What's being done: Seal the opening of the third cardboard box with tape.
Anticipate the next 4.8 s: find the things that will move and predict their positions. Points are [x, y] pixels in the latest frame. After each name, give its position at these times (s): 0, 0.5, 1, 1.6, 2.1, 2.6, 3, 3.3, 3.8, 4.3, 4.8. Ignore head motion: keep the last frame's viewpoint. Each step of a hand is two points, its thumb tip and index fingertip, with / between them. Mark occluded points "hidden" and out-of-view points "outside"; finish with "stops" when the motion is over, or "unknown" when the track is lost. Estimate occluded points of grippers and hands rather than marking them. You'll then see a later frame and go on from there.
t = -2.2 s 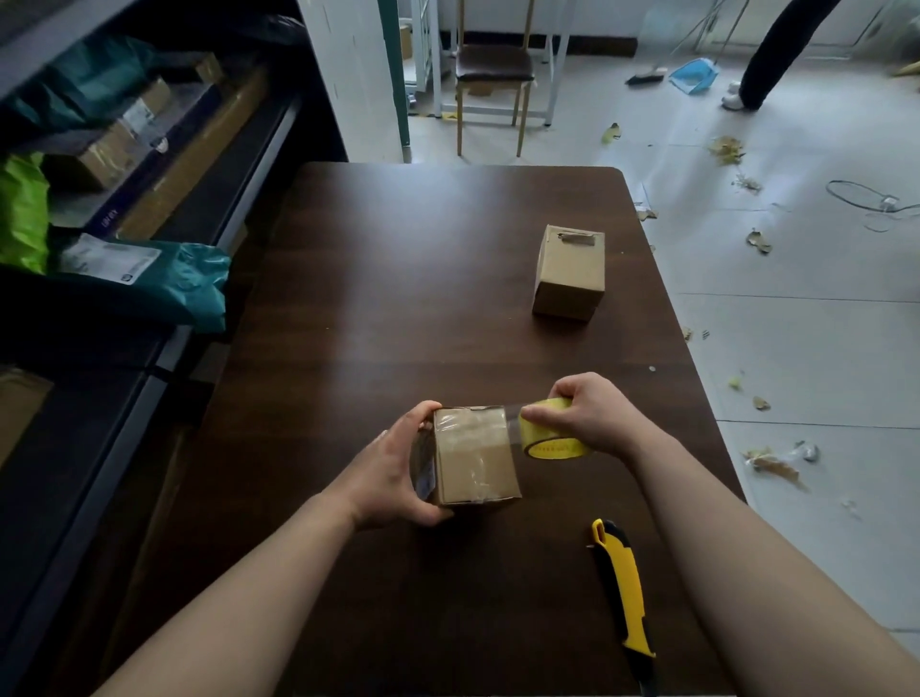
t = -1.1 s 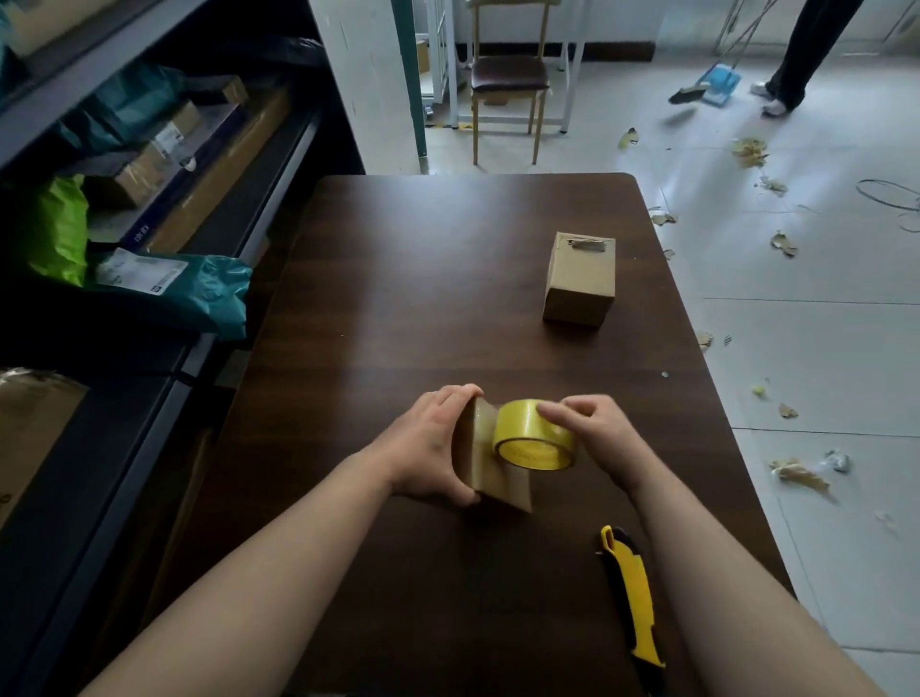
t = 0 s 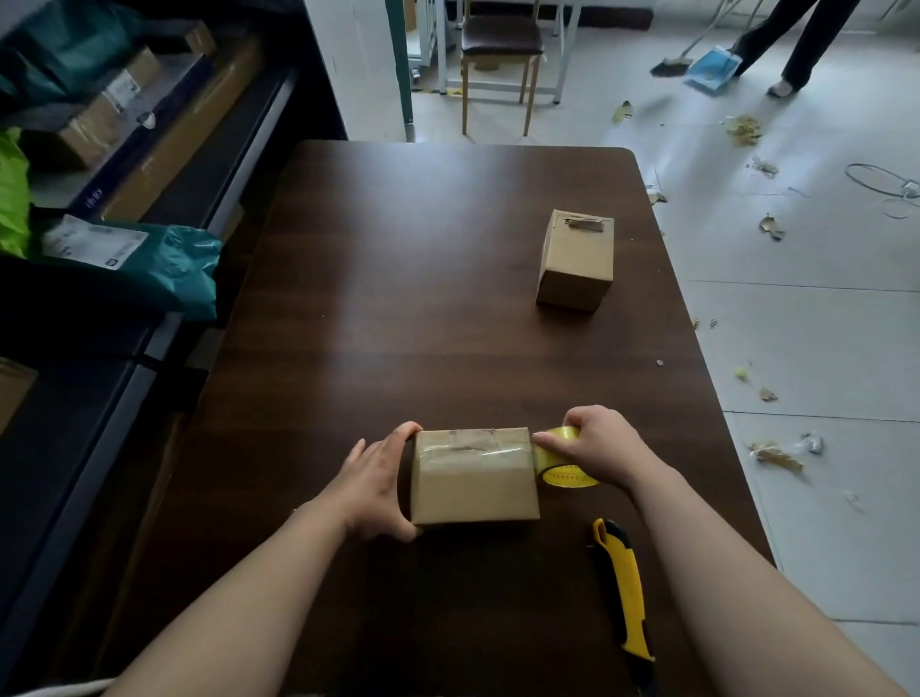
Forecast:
small cardboard box with shipping label: [476, 476] [461, 457] [457, 423] [461, 425] [467, 431] [467, 431] [467, 431] [467, 431] [497, 410] [500, 423] [500, 423]
yellowish roll of packing tape: [566, 458] [552, 480] [506, 506] [504, 536] [504, 530] [506, 535] [505, 519] [503, 520] [477, 548] [487, 550] [485, 548]
yellow and black utility knife: [622, 593] [622, 593] [622, 593] [622, 593] [626, 604] [620, 540] [619, 536] [582, 456] [523, 427] [571, 480] [583, 530]
left hand: [425, 528]/[420, 421] [408, 484]/[421, 390] [444, 431]/[430, 384] [442, 423]/[435, 379] [447, 489]/[432, 496] [513, 523]/[469, 492] [508, 478]/[478, 460] [509, 489]/[487, 466] [492, 505]/[477, 491] [493, 484]/[496, 488] [488, 479]/[494, 489]
right hand: [533, 431]/[561, 441] [526, 441]/[551, 466] [496, 499]/[496, 509] [497, 526]/[495, 531] [609, 531]/[625, 502] [651, 521]/[680, 503] [612, 541]/[600, 508] [570, 459]/[566, 434] [510, 425]/[505, 431] [562, 479]/[550, 460] [556, 514]/[556, 515]

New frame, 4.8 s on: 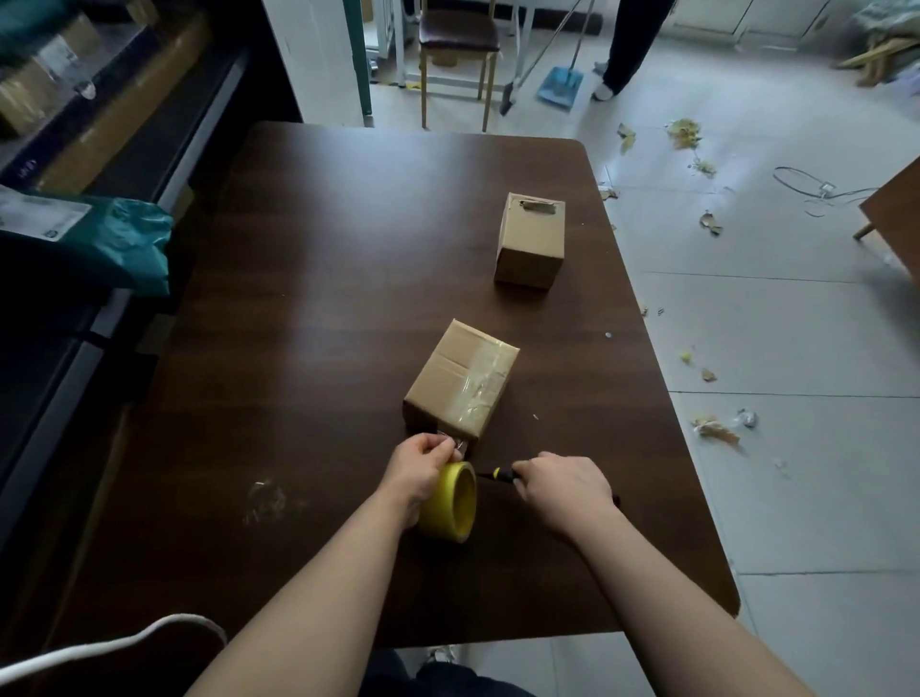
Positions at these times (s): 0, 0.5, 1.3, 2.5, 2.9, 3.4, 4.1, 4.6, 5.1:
small cardboard box with shipping label: [461, 384] [461, 384] [461, 375] [444, 404] [444, 408] [445, 410] [449, 396] stops
yellowish roll of packing tape: [448, 502] [424, 509] [382, 450] [322, 464] stops
left hand: [451, 442]/[457, 450] [446, 450]/[435, 452] [388, 417]/[376, 425] [407, 401]/[383, 366] [435, 421]/[443, 378] [426, 416]/[402, 368] [384, 358]/[391, 367] [391, 427]/[398, 409] [429, 407]/[398, 403]
right hand: [514, 468]/[515, 472] [534, 479]/[553, 464] [473, 427]/[467, 398] [501, 401]/[498, 377] [453, 408]/[455, 377] [475, 409]/[508, 372] [530, 354]/[498, 361] [514, 408]/[497, 416] [457, 408]/[484, 392]

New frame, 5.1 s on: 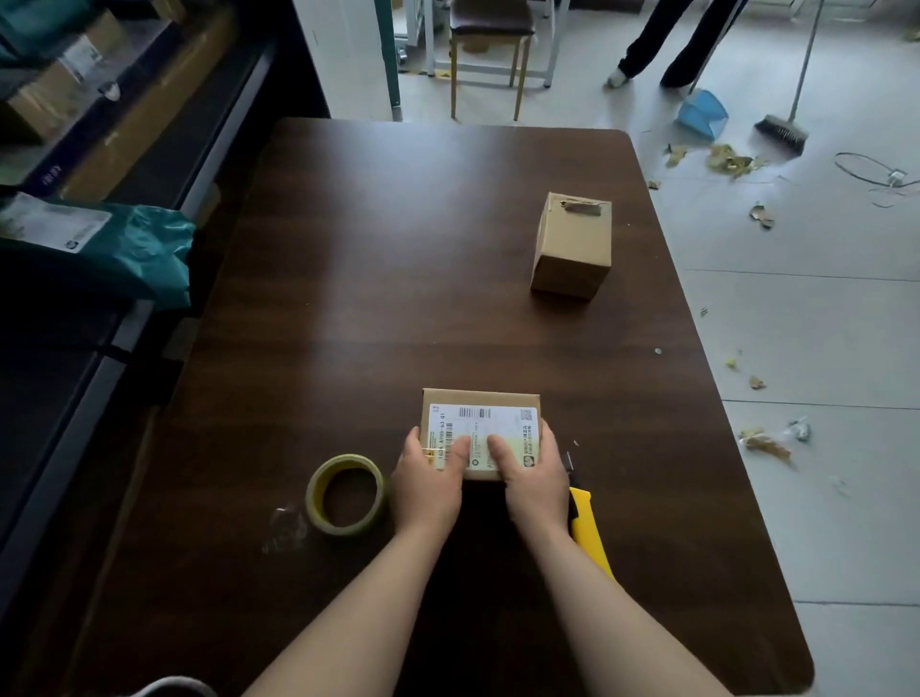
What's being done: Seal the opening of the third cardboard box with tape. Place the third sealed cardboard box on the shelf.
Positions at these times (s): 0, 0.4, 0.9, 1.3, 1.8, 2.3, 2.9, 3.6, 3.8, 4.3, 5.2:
small cardboard box with shipping label: [482, 434] [481, 435] [486, 442] [476, 450] [467, 415] [363, 337] outside hidden hidden hidden hidden
left hand: [460, 435]/[426, 427] [417, 436]/[414, 422] [429, 392]/[400, 377] [418, 432]/[397, 414] [430, 432]/[419, 412] [293, 370]/[291, 336] outside unknown
right hand: [491, 437]/[520, 418] [544, 437]/[537, 420] [524, 468]/[559, 453] [541, 435]/[522, 452] [504, 422]/[507, 403] [412, 342]/[417, 306] outside unknown

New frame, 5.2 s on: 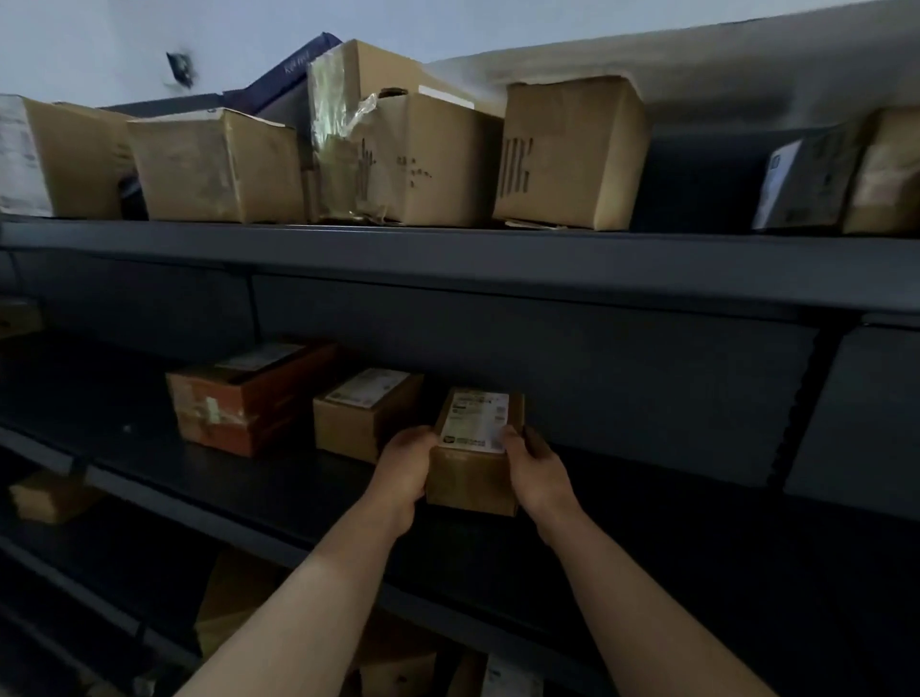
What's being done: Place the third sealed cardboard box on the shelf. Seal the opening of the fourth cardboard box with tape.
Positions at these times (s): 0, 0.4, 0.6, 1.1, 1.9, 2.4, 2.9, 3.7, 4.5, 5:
left hand: [439, 435]/[457, 431] [440, 414]/[440, 413] [431, 402]/[430, 380] [714, 527]/[749, 530] unknown
right hand: [508, 419]/[509, 420] [501, 413]/[512, 414] [527, 409]/[547, 410] [888, 605]/[859, 592] unknown

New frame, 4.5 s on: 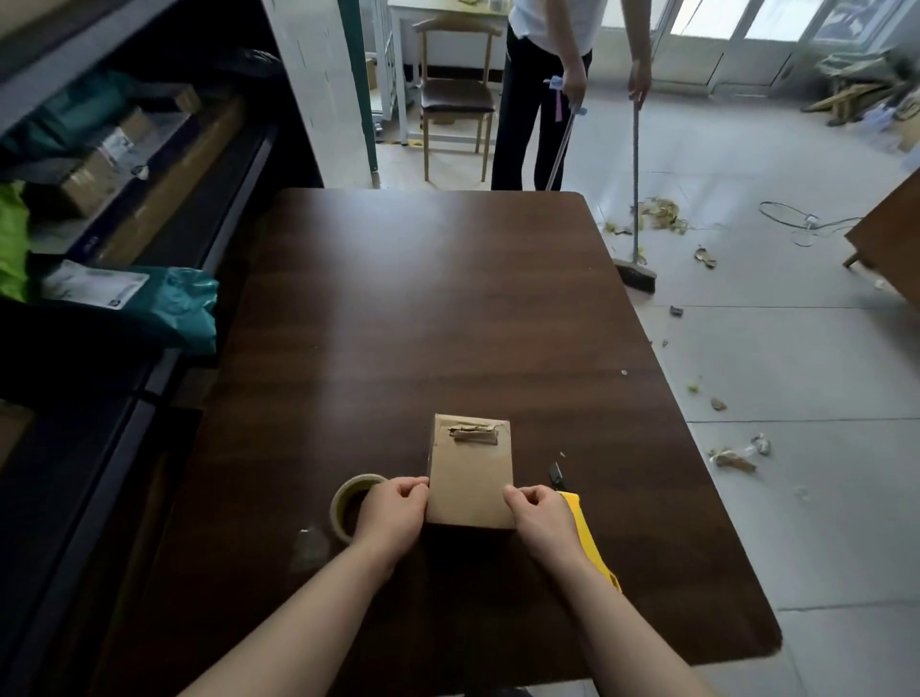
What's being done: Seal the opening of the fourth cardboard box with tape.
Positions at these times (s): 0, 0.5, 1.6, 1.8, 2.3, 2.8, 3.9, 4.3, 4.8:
small cardboard box with torn slot: [470, 471] [481, 528] [484, 528] [484, 538] [477, 559] stops
yellowish roll of packing tape: [361, 509] [361, 509] [361, 509] [361, 509] [361, 509] [361, 509] [366, 510] [401, 455] [448, 440]
left hand: [421, 485]/[431, 479] [433, 527]/[424, 513] [471, 484]/[470, 484] [465, 484]/[459, 488] [469, 495]/[460, 479] [468, 493]/[461, 479] [377, 541]/[383, 518] [394, 495]/[390, 473] [403, 439]/[399, 410]
right hand: [506, 484]/[508, 495] [521, 522]/[529, 508] [492, 483]/[491, 482] [491, 486]/[497, 475] [493, 495]/[491, 487] [496, 494]/[491, 478] [489, 470]/[486, 456] [463, 458]/[453, 448] [462, 459]/[451, 441]

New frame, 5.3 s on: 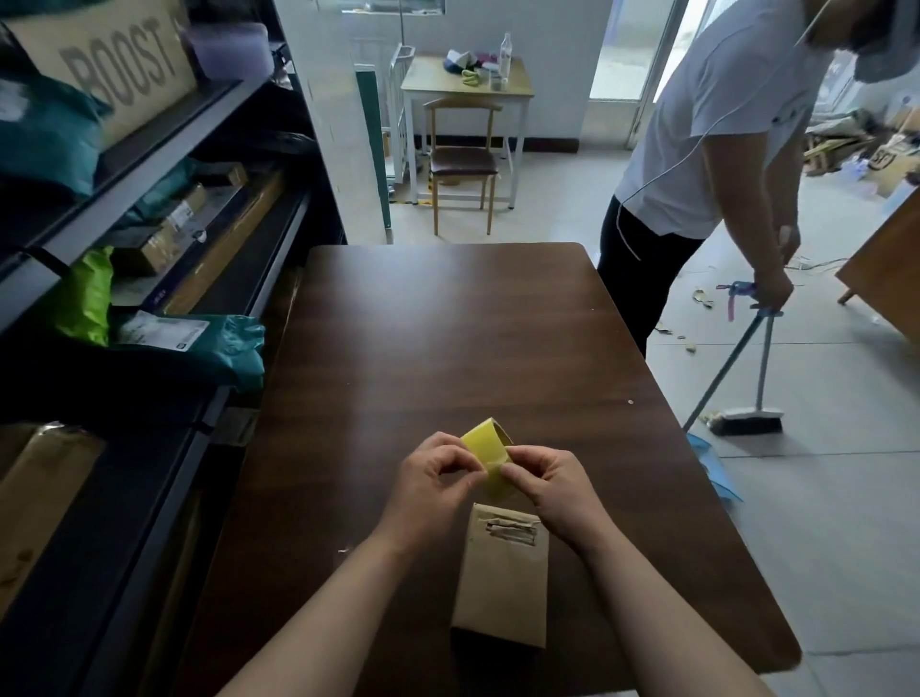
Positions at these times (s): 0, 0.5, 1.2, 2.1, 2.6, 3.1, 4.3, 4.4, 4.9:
yellowish roll of packing tape: [489, 454] [490, 440] [499, 443] [516, 482] [614, 530] [599, 546] [591, 555] [589, 557] [573, 559]
left hand: [480, 474]/[482, 473] [450, 447]/[455, 438] [479, 440]/[480, 443] [454, 434]/[439, 424] [458, 473]/[433, 461] [467, 504]/[441, 492] [466, 509]/[446, 502] [467, 508]/[453, 504] [465, 510]/[464, 487]
right hand: [500, 467]/[493, 448] [493, 457]/[488, 434] [499, 459]/[492, 442] [513, 461]/[530, 483] [593, 498]/[609, 517] [578, 522]/[594, 534] [570, 529]/[587, 540] [568, 532]/[582, 539] [555, 529]/[566, 540]

